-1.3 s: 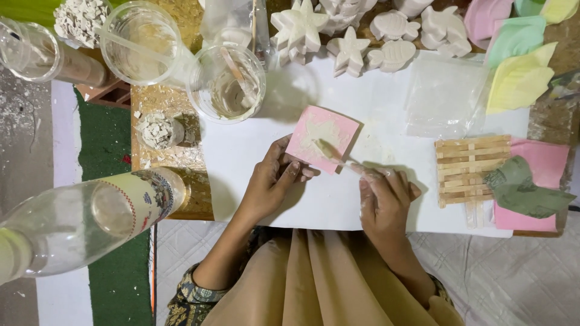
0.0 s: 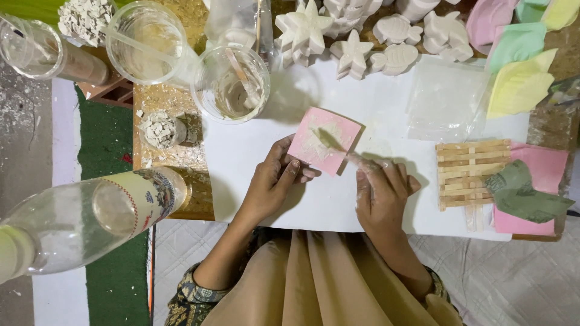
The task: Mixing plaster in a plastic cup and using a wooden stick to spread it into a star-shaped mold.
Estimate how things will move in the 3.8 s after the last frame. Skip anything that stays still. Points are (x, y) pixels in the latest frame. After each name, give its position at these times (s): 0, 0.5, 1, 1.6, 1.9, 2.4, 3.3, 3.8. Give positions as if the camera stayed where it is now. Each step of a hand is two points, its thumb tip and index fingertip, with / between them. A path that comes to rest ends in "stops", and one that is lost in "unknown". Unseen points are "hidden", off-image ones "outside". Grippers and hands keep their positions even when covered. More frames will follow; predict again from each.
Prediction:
pink square star mold: (324, 141) (326, 140) (323, 141) (322, 141) (322, 142) (324, 143) (316, 143) (313, 147)
clear plastic spoon: (343, 151) (312, 161) (328, 147) (322, 147) (325, 154) (307, 164) (282, 111) (233, 129)
left hand: (296, 162)/(299, 136) (294, 164)/(298, 137) (294, 164)/(297, 137) (294, 164)/(296, 137) (294, 165)/(296, 137) (293, 167)/(296, 139) (288, 149)/(286, 123) (293, 156)/(295, 146)
right hand: (361, 170)/(355, 162) (340, 178)/(335, 174) (350, 164)/(346, 162) (348, 165)/(346, 166) (350, 170)/(345, 166) (338, 180)/(332, 175) (342, 130)/(330, 120) (311, 114)/(300, 81)

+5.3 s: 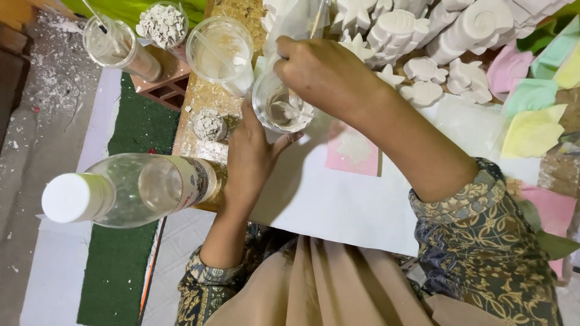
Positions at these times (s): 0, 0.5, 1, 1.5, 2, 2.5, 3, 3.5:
plastic cup of plaster mix: (284, 103) (291, 105) (289, 99) (295, 99) stops
wooden stirring stick: (294, 98) (296, 101) (288, 84) (288, 81) (290, 71) (294, 73) (288, 75) (304, 91)
left hand: (298, 133)/(248, 96) (314, 130)/(278, 90) (312, 127)/(268, 79) (277, 132)/(258, 90) (293, 84)/(282, 72) (296, 82)/(286, 76) (285, 77)/(283, 76) (290, 115)/(286, 118)
right hand: (304, 66)/(303, 77) (313, 67)/(302, 77) (329, 53)/(311, 68) (292, 71)/(288, 64) (285, 72)/(289, 60) (288, 69)/(293, 62) (287, 71)/(296, 66) (374, 51)/(378, 78)

